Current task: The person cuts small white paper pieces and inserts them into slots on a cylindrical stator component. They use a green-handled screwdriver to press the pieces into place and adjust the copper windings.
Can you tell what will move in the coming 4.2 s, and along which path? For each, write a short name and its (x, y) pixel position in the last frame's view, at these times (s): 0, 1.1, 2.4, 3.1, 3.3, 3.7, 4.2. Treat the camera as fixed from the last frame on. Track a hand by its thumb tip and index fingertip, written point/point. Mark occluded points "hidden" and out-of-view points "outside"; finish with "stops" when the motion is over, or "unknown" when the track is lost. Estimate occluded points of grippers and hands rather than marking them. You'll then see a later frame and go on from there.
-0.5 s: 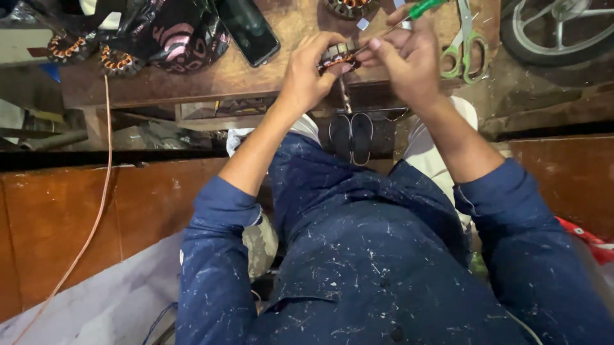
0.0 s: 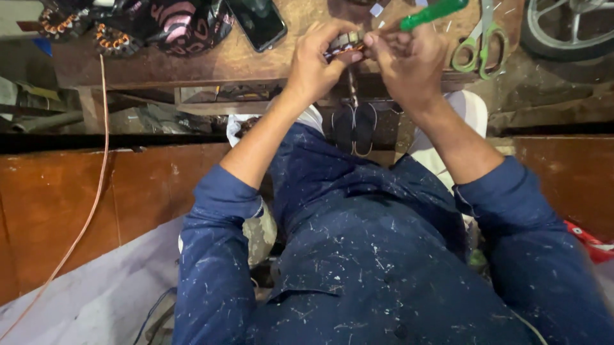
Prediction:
copper-wound stator with metal shaft: (345, 46) (343, 44) (364, 50) (354, 47) (353, 47) (359, 52) (350, 55)
green-handled screwdriver: (413, 21) outside (428, 2) stops
small white paper piece: hidden (420, 22) (382, 43) (374, 44) (375, 44) (377, 40) (395, 47)
left hand: (357, 57)/(353, 32) (343, 55)/(338, 30) (378, 50)/(380, 36) (371, 46)/(365, 42) (371, 45)/(365, 41) (373, 46)/(370, 40) (351, 60)/(343, 29)
right hand: (370, 34)/(382, 32) (428, 28)/(430, 13) (390, 37)/(389, 28) (381, 49)/(376, 40) (381, 48)/(376, 38) (381, 41)/(377, 30) (391, 46)/(393, 35)

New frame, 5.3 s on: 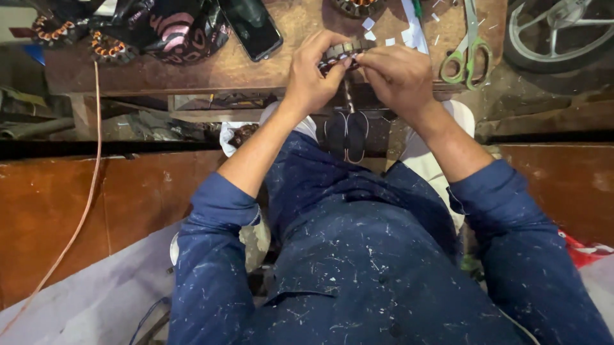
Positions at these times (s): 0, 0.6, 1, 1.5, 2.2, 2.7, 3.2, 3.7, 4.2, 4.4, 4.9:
copper-wound stator with metal shaft: (342, 54) (344, 53) (351, 66) (350, 90) (349, 87) (342, 60) (343, 57) (334, 56) (333, 48) (334, 49) (337, 60)
small white paper piece: (351, 57) (346, 56) (355, 70) hidden hidden hidden (348, 61) hidden hidden hidden hidden
left hand: (345, 61)/(344, 45) (346, 62)/(347, 45) (349, 73)/(348, 53) (346, 102)/(344, 75) (347, 98)/(342, 74) (345, 69)/(346, 43) (345, 73)/(341, 49) (340, 62)/(338, 41) (341, 56)/(334, 39) (341, 59)/(333, 41) (352, 77)/(329, 21)
right hand: (364, 64)/(362, 57) (363, 63)/(359, 56) (366, 72)/(375, 53) (362, 95)/(363, 75) (364, 93)/(362, 72) (372, 64)/(374, 39) (356, 67)/(362, 60) (347, 57)/(354, 54) (346, 51)/(350, 43) (346, 49)/(350, 42) (399, 32)/(399, 24)

